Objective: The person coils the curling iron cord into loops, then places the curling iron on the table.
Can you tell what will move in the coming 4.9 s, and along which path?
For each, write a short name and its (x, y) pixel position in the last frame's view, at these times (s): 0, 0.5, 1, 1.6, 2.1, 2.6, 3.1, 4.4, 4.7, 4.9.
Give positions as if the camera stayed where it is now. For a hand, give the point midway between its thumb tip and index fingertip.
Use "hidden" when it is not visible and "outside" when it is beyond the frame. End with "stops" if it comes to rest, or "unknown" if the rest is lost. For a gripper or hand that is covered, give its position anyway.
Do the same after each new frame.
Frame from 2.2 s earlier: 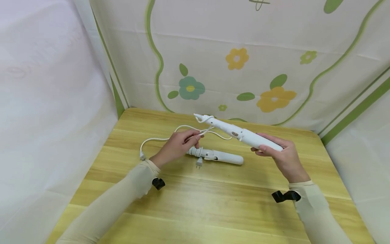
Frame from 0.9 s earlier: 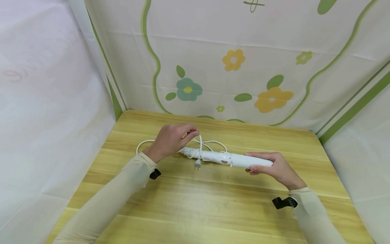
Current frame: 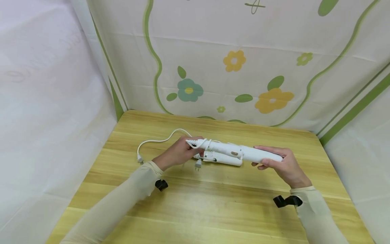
white curling iron with cord: (239, 151) (240, 142) (234, 144) (228, 160) (233, 167) (235, 162) (240, 145) (236, 148) (229, 159) (229, 164)
right hand: (259, 155) (259, 148) (253, 149) (247, 163) (254, 167) (255, 163) (260, 150) (255, 153) (249, 162) (249, 165)

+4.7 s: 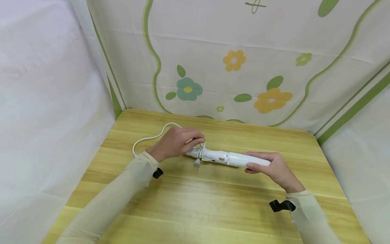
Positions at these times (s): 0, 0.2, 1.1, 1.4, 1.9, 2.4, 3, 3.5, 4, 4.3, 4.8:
white curling iron with cord: (228, 159) (228, 163) (237, 150) (244, 138) (247, 131) (240, 137) (226, 161) (229, 162) (233, 150) (231, 143) (243, 128)
left hand: (203, 143) (204, 145) (208, 148) (211, 142) (211, 152) (207, 147) (201, 137) (203, 145) (205, 151) stops
right hand: (248, 161) (248, 164) (256, 154) (264, 145) (266, 140) (258, 146) (247, 163) (250, 163) (254, 154) (252, 148) (262, 137)

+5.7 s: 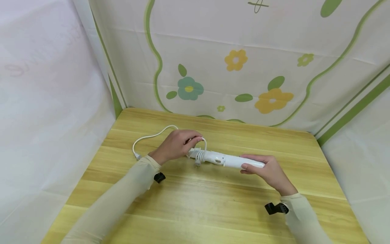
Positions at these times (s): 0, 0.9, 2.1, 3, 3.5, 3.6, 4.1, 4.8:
white curling iron with cord: (225, 160) (229, 160) (243, 135) (227, 149) (222, 167) (223, 169) (231, 165) (241, 140)
left hand: (202, 141) (203, 152) (198, 136) (198, 147) (200, 144) (200, 144) (204, 154) (209, 148)
right hand: (243, 163) (248, 163) (263, 142) (246, 155) (242, 169) (243, 170) (252, 165) (261, 147)

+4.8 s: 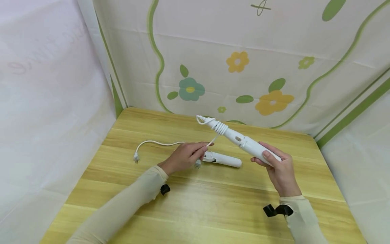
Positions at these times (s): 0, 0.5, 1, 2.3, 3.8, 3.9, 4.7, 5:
white curling iron with cord: (242, 141) (245, 135) (231, 149) (235, 161) (227, 156) (225, 160) (229, 168) (230, 166)
left hand: (210, 149) (207, 146) (209, 146) (212, 155) (208, 153) (208, 150) (209, 157) (209, 160)
right hand: (262, 148) (264, 144) (250, 156) (256, 163) (245, 160) (244, 163) (250, 169) (251, 167)

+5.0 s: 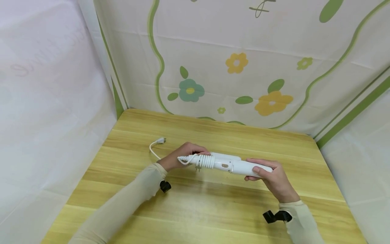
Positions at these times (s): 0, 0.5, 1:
white curling iron with cord: (230, 165) (235, 154) (236, 142)
right hand: (250, 166) (255, 156) (256, 149)

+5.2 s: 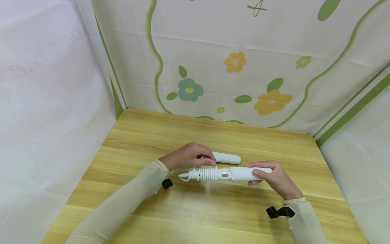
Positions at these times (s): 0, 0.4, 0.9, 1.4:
white curling iron with cord: (230, 174) (231, 174) (230, 163) (232, 149)
right hand: (251, 171) (253, 170) (252, 163) (253, 152)

